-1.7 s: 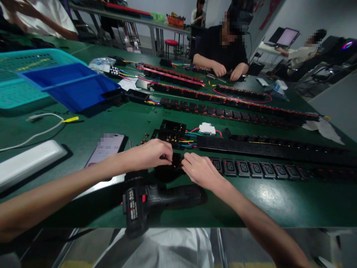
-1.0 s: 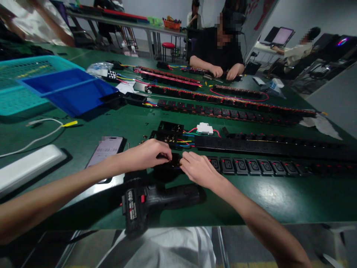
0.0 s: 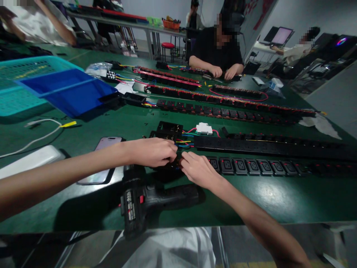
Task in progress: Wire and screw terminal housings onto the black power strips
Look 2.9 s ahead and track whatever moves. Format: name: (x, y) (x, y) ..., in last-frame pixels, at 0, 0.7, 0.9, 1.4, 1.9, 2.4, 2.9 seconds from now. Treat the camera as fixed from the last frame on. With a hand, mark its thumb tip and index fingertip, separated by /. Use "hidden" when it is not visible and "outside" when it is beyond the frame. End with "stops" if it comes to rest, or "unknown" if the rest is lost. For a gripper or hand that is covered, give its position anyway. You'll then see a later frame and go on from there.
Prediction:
left hand: (169, 160)/(169, 165) (164, 171)/(169, 166) (164, 171)/(168, 165) (165, 171)/(169, 165) stops

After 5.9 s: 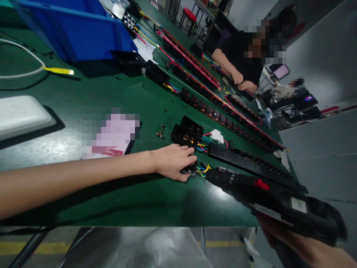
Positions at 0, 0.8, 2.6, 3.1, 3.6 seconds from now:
black cordless drill: hidden (277, 177) (276, 159) (274, 158) (270, 152)

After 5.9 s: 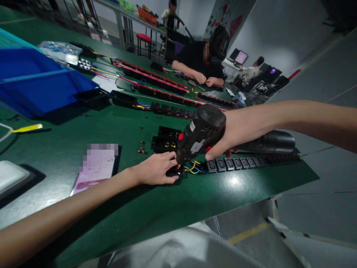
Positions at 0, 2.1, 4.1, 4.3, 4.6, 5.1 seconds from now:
black cordless drill: (208, 132) (210, 132) (240, 225) (229, 227) (209, 232) (182, 218)
left hand: (178, 177)/(177, 168) (177, 177)/(176, 169) (178, 177)/(181, 163) (180, 174)/(181, 161) (153, 148)/(153, 144) (146, 153)/(145, 153)
right hand: (207, 158)/(200, 151) (212, 155)/(209, 154) (233, 230)/(228, 195) unknown

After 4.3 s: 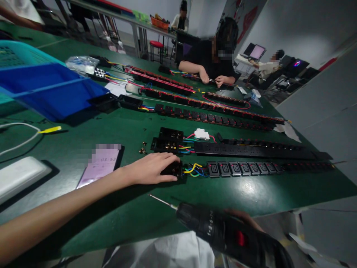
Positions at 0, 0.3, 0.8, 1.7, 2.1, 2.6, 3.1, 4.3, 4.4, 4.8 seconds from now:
black cordless drill: (225, 242) (201, 244) (175, 224) (159, 219) (159, 221) (163, 219) stops
left hand: (176, 176)/(179, 163) (151, 149)/(151, 145) (145, 154)/(146, 153) (161, 177)/(164, 174) (171, 179)/(175, 176) (174, 174)/(179, 171) (174, 173)/(177, 170) (174, 175)/(174, 175) stops

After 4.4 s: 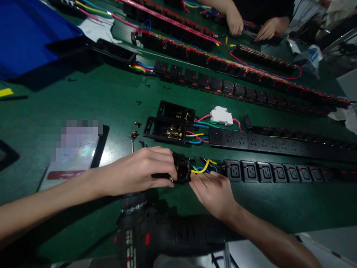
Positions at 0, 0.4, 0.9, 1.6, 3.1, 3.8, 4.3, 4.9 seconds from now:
left hand: (175, 185)/(177, 184) (176, 186)/(178, 183) (178, 186)/(181, 179) (177, 185)/(188, 183) (175, 184)/(181, 178) stops

